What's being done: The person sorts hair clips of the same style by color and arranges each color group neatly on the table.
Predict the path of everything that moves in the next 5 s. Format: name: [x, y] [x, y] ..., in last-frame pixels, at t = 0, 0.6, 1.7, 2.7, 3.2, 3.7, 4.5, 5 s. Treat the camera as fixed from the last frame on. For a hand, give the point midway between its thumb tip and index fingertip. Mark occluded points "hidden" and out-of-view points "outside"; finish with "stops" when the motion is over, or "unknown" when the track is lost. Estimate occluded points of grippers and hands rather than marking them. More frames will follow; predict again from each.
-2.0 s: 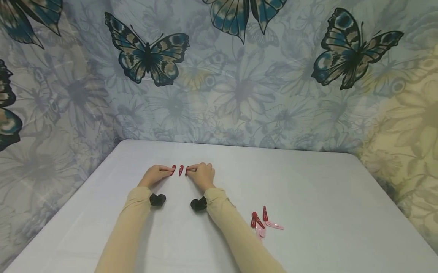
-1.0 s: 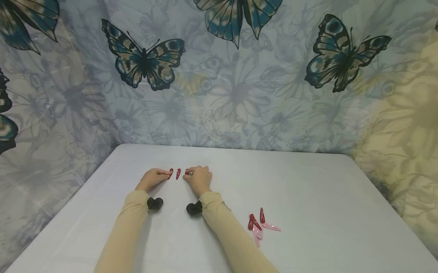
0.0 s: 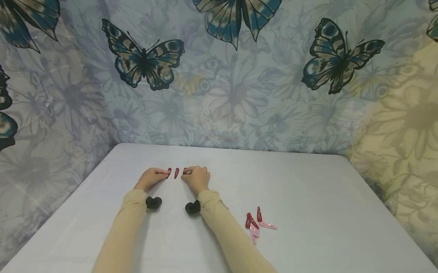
red snap hair clip: [253, 221] [253, 221] [253, 221] [253, 221] [253, 221] [253, 220] [252, 217] [252, 210]
right hand: [187, 175] [190, 173] [233, 170] [257, 194] [257, 208] [256, 215] [256, 213] [257, 209]

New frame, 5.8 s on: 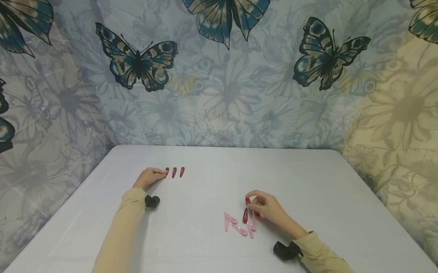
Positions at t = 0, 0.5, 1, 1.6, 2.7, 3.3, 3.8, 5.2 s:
red snap hair clip: [248, 204] [247, 204] [247, 199] [240, 193] [224, 180] [213, 175] [205, 171] [194, 174]
right hand: [252, 203] [251, 202] [253, 197] [245, 191] [229, 176] [217, 174] [210, 172] [199, 174]

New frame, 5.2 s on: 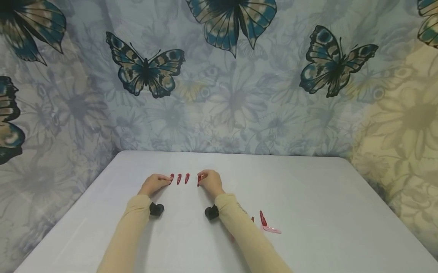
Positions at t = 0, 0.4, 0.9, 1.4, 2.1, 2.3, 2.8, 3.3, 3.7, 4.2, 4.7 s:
right hand: [204, 180] [203, 179] [201, 177] [200, 177] [200, 178] [200, 178] [204, 173] [212, 167] [227, 167] [239, 175] [248, 191]

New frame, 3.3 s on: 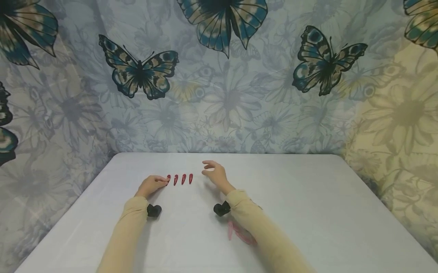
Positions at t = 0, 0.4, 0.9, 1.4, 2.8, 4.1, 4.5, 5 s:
red snap hair clip: [248, 221] [248, 221] [248, 221] [248, 221] [248, 223] [246, 213] stops
right hand: [208, 167] [222, 166] [235, 174] [243, 190] [252, 221] [252, 215] [250, 212] [250, 208]

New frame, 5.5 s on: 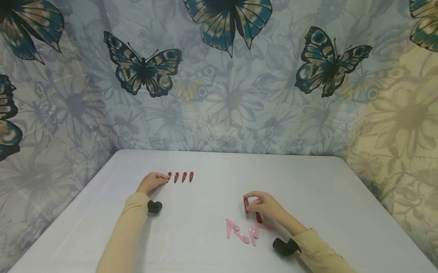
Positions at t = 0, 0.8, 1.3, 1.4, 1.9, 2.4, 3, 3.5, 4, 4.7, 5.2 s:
red snap hair clip: [246, 206] [239, 191] [228, 189] [226, 187] [220, 179] [215, 172] [207, 171] [201, 175] stops
right hand: [251, 204] [244, 189] [234, 187] [231, 186] [225, 177] [220, 171] [212, 170] [206, 174] stops

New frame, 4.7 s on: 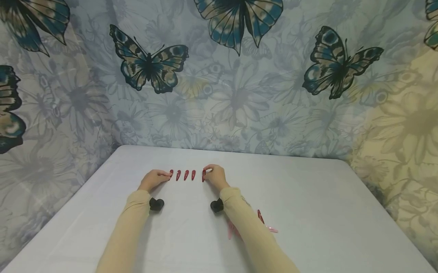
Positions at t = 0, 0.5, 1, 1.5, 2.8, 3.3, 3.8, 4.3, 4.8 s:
right hand: [209, 174] [208, 174] [208, 173] [211, 170] [244, 185] [255, 192] [264, 201] [267, 207] [267, 215]

